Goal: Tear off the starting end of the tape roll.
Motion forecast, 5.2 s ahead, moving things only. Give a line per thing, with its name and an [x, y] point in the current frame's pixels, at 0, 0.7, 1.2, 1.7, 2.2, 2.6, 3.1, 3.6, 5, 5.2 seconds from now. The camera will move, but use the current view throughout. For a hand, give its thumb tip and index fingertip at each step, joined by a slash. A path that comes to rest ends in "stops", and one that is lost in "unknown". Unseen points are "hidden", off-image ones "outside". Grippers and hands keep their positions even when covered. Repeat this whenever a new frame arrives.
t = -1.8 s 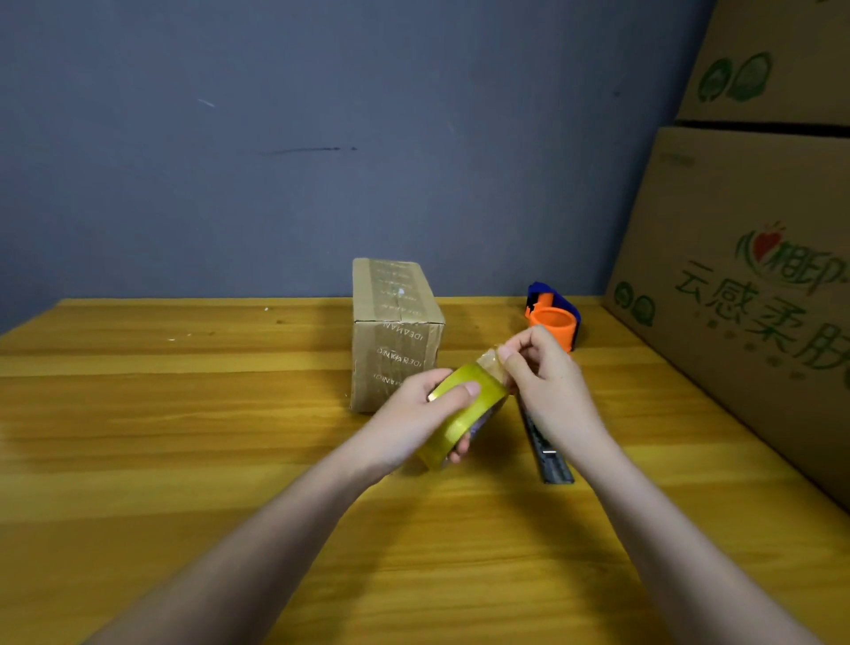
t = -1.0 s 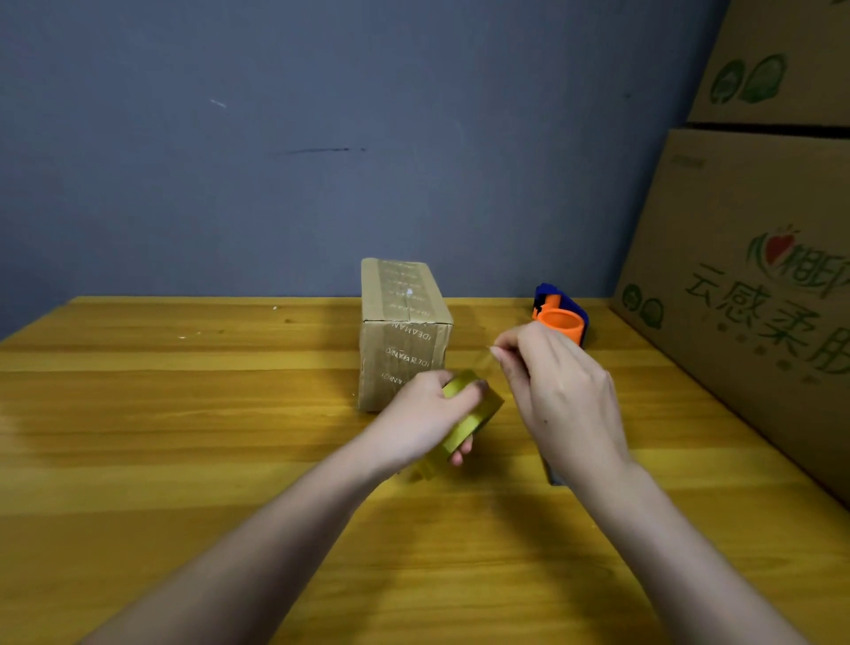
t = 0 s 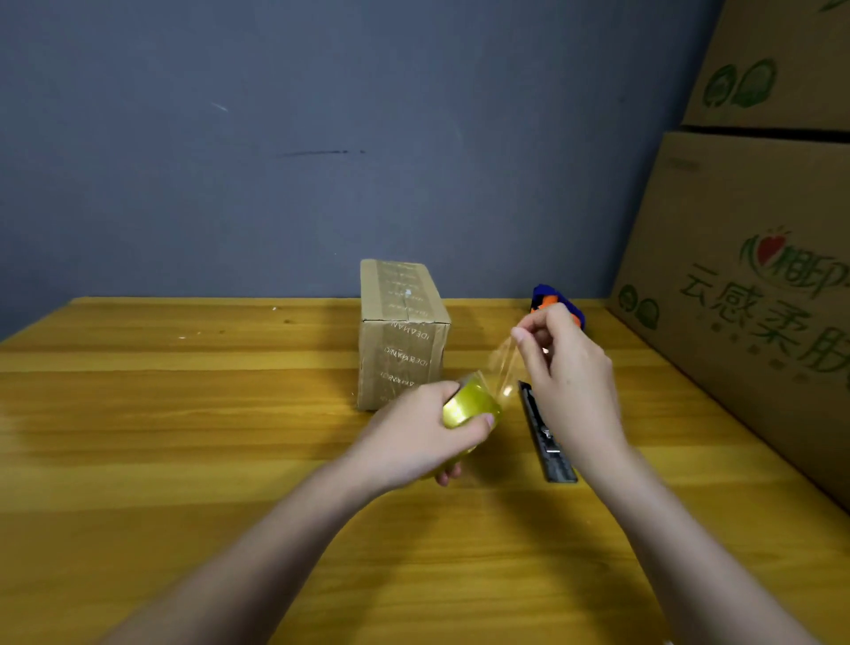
yellowish clear tape roll: [466, 415] [445, 423] [442, 460] [442, 457] [444, 449] [449, 455] [453, 446] [450, 448] stops
left hand: [497, 417]/[485, 423] [473, 391]/[459, 416] [469, 398]/[476, 430] [472, 347]/[461, 319] [456, 327]/[453, 325] [452, 317]/[446, 325] [443, 300]/[438, 327] [438, 310]/[441, 330] [433, 306]/[431, 330] [433, 310]/[429, 332]
right hand: [514, 327]/[520, 333] [512, 317]/[512, 322] [492, 304]/[494, 306] [457, 305]/[457, 304] [459, 306]/[459, 300] [482, 308]/[482, 304] [480, 309]/[493, 291] [468, 318]/[464, 307] stops

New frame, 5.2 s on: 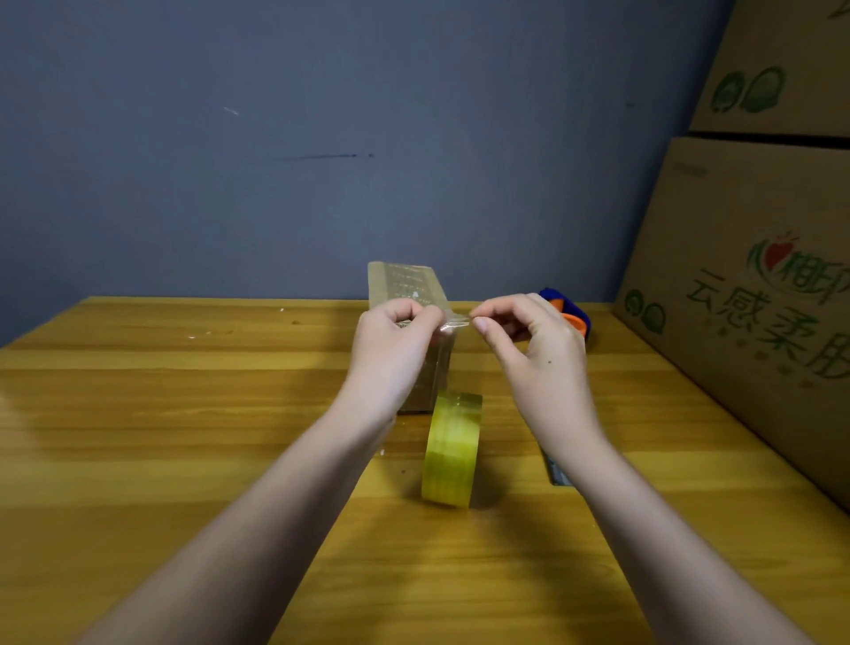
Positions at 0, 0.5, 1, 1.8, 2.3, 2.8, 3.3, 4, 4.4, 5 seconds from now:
yellowish clear tape roll: [453, 450] [451, 444] [451, 443] [450, 444] [453, 442] [452, 442] [458, 437] [462, 399] [462, 385] [463, 377]
left hand: [441, 312]/[436, 334] [432, 290]/[428, 318] [467, 321]/[474, 316] [452, 313]/[460, 329] [461, 313]/[449, 324] [444, 294]/[461, 317] [478, 387]/[486, 423] [470, 371]/[471, 395] [472, 358]/[467, 396] [467, 370]/[472, 395]
right hand: [479, 316]/[472, 312] [489, 314]/[483, 312] [485, 315]/[480, 311] [530, 291]/[513, 287] [478, 318]/[472, 329] [478, 313]/[477, 326] [494, 310]/[492, 322] [511, 318]/[510, 331] [502, 319]/[499, 333] [485, 319]/[485, 335]

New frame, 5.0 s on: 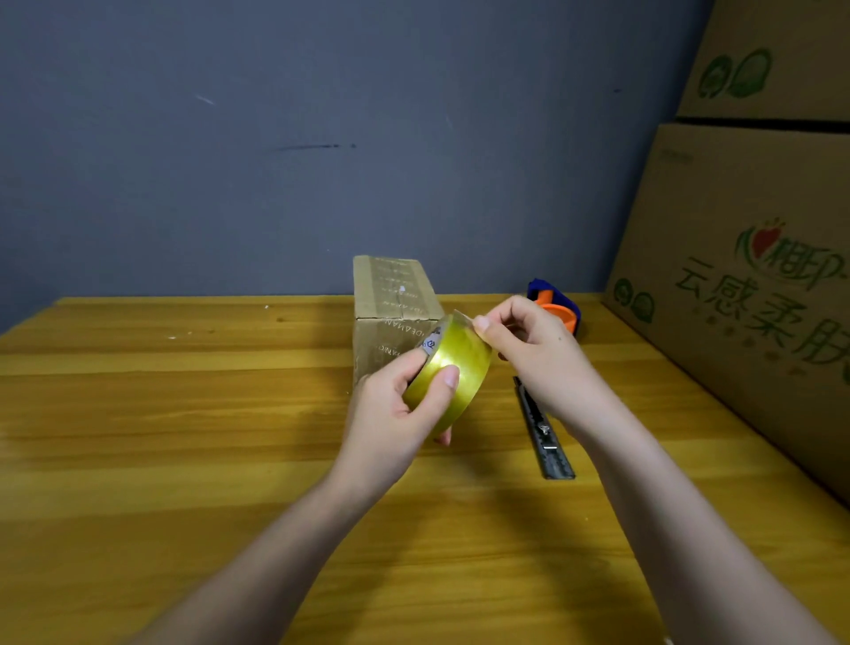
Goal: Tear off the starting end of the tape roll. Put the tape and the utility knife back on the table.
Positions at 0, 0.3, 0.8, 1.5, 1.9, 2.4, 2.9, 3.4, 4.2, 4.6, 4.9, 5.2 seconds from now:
yellowish clear tape roll: [452, 374] [455, 374] [454, 385] [443, 417] [444, 401] [456, 390] [472, 368] [532, 375] [499, 305] [490, 301] [489, 305] [494, 308]
left hand: [456, 367]/[461, 393] [460, 375]/[447, 401] [464, 378]/[457, 406] [452, 358]/[469, 400] [432, 336]/[469, 412] [455, 326]/[473, 376] [446, 324]/[460, 334] [526, 339]/[518, 338] [506, 295]/[486, 303] [497, 293]/[475, 295] [493, 293]/[474, 298] [502, 294]/[485, 296]
right hand: [473, 313]/[474, 329] [472, 334]/[466, 331] [459, 328]/[429, 327] [451, 341]/[420, 345] [450, 347]/[428, 335] [489, 313]/[467, 308] [446, 375]/[462, 304] [492, 366]/[535, 317] [496, 304]/[499, 283] [483, 300]/[486, 288] [482, 303]/[484, 291] [482, 318]/[482, 292]

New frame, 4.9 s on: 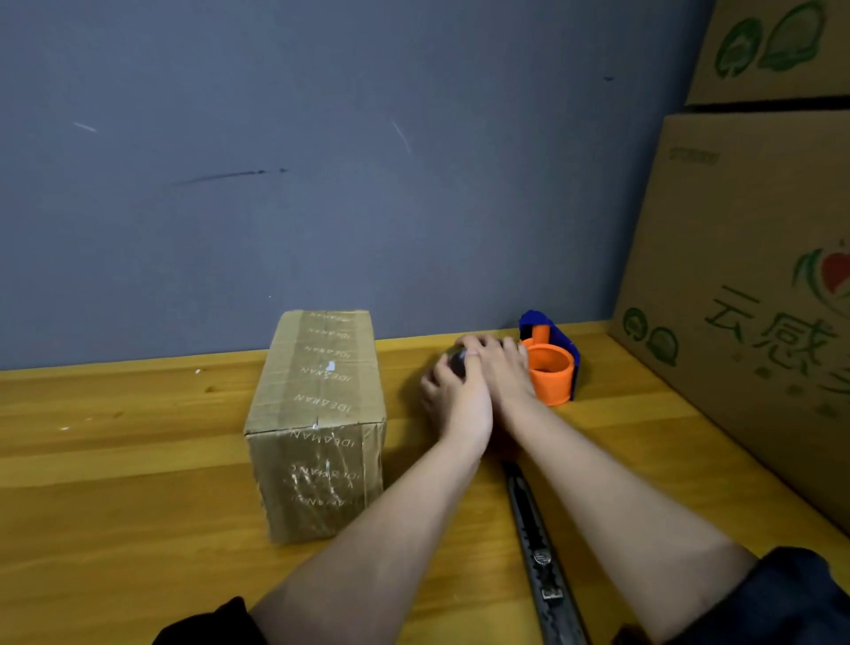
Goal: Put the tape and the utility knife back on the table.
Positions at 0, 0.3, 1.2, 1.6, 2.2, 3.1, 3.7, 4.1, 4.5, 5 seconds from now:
yellowish clear tape roll: [462, 367] [469, 371] [485, 377] [487, 382] [485, 398] stops
black and silver utility knife: [542, 557] [542, 557] [542, 557] [542, 557] [538, 567] [469, 472] [464, 471] [463, 477] [465, 482] [471, 475]
left hand: [467, 349]/[446, 352] [479, 350]/[460, 348] [509, 378]/[496, 376] [517, 398]/[485, 379] [584, 639]/[502, 537] [462, 479]/[473, 546] [437, 470]/[476, 531] [456, 490]/[483, 533] [459, 502]/[477, 527] [455, 497]/[472, 532]
right hand: [457, 357]/[461, 339] [458, 377]/[458, 340] [500, 387]/[512, 340] [502, 387]/[504, 343] [502, 534]/[552, 553] [453, 454]/[422, 489] [437, 475]/[417, 487] [442, 479]/[413, 514] [456, 468]/[407, 490] [448, 479]/[417, 496]

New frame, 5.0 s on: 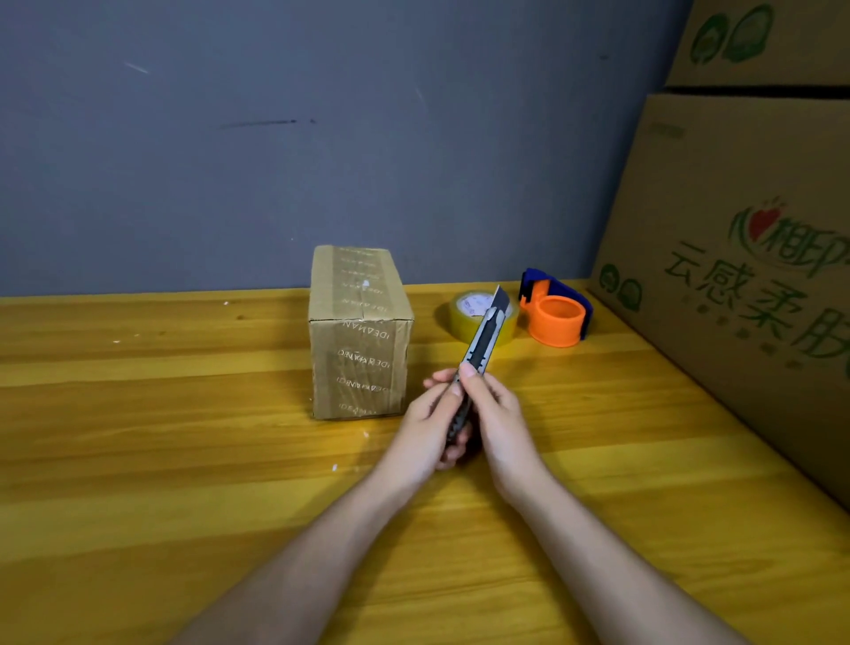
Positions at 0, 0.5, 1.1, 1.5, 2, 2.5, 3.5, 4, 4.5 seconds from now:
black and silver utility knife: [475, 364] [473, 369] [456, 378] [460, 368] [465, 345] [436, 328] [444, 325] [442, 323] [441, 315]
left hand: [463, 380]/[475, 401] [467, 393]/[489, 394] [466, 422]/[485, 390] [468, 411]/[491, 388] [465, 377]/[468, 398] [457, 350]/[449, 358] [437, 343]/[427, 340] [460, 345]/[430, 332] [455, 350]/[436, 325]
right hand: [459, 365]/[434, 379] [458, 366]/[438, 381] [440, 396]/[428, 369] [448, 379]/[435, 363] [458, 358]/[446, 365] [430, 332]/[443, 323] [467, 322]/[471, 309] [484, 327]/[488, 312] [483, 331]/[493, 303]

